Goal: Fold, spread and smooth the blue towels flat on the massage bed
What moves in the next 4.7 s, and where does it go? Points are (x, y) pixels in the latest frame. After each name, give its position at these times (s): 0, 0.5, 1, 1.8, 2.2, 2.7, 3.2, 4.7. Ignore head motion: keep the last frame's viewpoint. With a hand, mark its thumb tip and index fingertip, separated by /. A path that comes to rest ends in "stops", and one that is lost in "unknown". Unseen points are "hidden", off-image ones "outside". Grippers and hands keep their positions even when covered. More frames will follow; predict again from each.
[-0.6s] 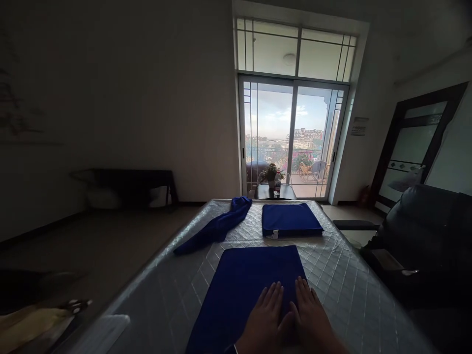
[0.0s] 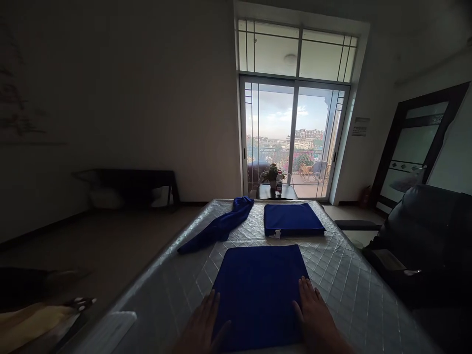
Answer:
left hand: (227, 323)/(218, 296) (225, 319)/(215, 295) (298, 279)/(287, 264) (230, 278)/(221, 265) (233, 277)/(226, 264) (234, 277)/(226, 264) (282, 270)/(276, 256) (242, 258)/(234, 248)
right hand: (293, 302)/(299, 282) (289, 276)/(295, 262) (293, 279)/(294, 264) (291, 277)/(296, 264) (287, 260)/(292, 249) stops

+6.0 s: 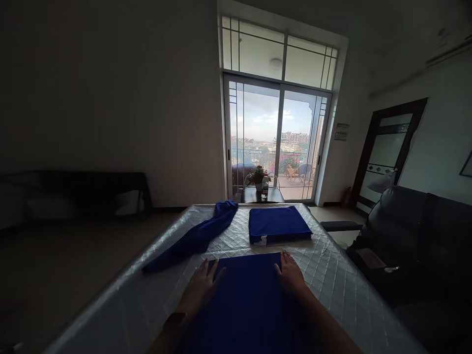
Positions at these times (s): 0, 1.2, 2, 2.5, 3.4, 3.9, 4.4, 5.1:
left hand: (222, 278)/(223, 266) (223, 273)/(217, 260) (224, 271)/(216, 260) (255, 268)/(247, 257) (226, 267)/(218, 258) stops

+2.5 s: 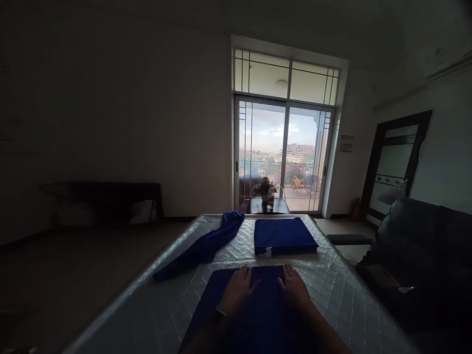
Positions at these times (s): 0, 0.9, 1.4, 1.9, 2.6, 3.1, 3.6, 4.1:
left hand: (259, 281)/(251, 269) (231, 278)/(223, 269) (229, 279)/(219, 269) (228, 281)/(223, 270) (229, 280)/(222, 270) (228, 281)/(223, 269) (235, 278)/(224, 268) (288, 278)/(284, 269)

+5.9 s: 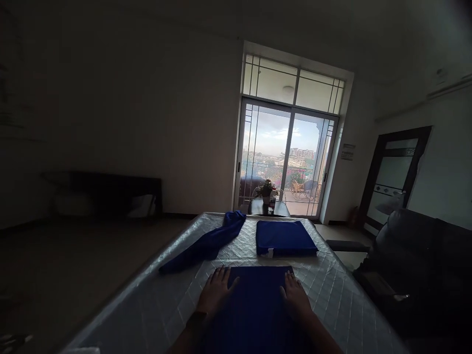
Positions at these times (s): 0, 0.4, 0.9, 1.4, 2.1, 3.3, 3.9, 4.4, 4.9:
left hand: (238, 279)/(229, 268) (246, 281)/(241, 270) (280, 292)/(274, 279) (228, 292)/(216, 278) (227, 292)/(218, 278) (250, 328)/(245, 301) (235, 326)/(224, 301) (227, 325)/(217, 301) (286, 352)/(279, 316)
right hand: (281, 288)/(286, 276) (282, 288)/(286, 275) (284, 288)/(287, 276) (283, 288)/(286, 275) (283, 308)/(289, 292) (286, 308)/(290, 291) (287, 309)/(290, 291) (289, 339)/(293, 315) (291, 340)/(293, 315)

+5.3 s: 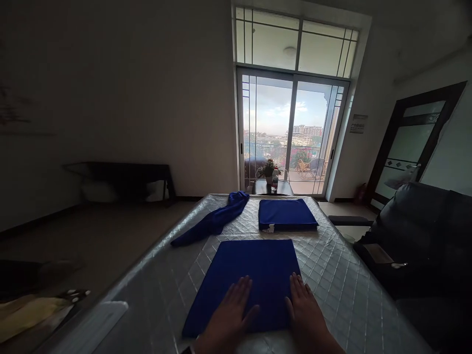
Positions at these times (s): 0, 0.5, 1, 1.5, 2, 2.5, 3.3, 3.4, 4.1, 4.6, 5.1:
left hand: (254, 309)/(252, 283) (224, 318)/(215, 291) (225, 318)/(216, 290) (257, 297)/(248, 274) (271, 280)/(265, 263) (228, 267)/(218, 256) (228, 266)/(216, 255) (235, 265)/(223, 253) (262, 259)/(255, 249) (233, 255)/(221, 247) (230, 254)/(218, 248)
right hand: (285, 298)/(290, 278) (286, 300)/(290, 280) (284, 300)/(290, 281) (283, 281)/(288, 266) (284, 281)/(288, 266) (283, 281)/(287, 265) (280, 259)/(285, 248) (280, 259)/(285, 248) (282, 259)/(286, 248) (282, 260)/(285, 249) (280, 247)/(283, 238)

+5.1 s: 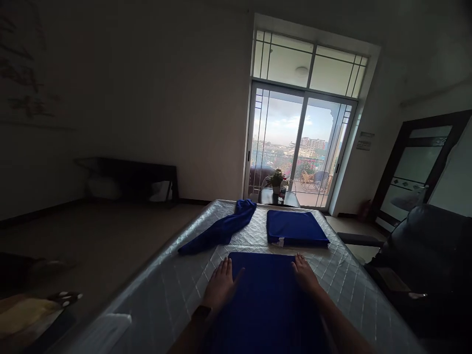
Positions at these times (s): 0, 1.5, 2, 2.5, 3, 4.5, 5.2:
left hand: (242, 269)/(228, 260) (249, 261)/(239, 252) (248, 260)/(238, 252) (248, 260)/(238, 251) (248, 261)/(238, 252) (295, 271)/(289, 260) (247, 262)/(238, 253)

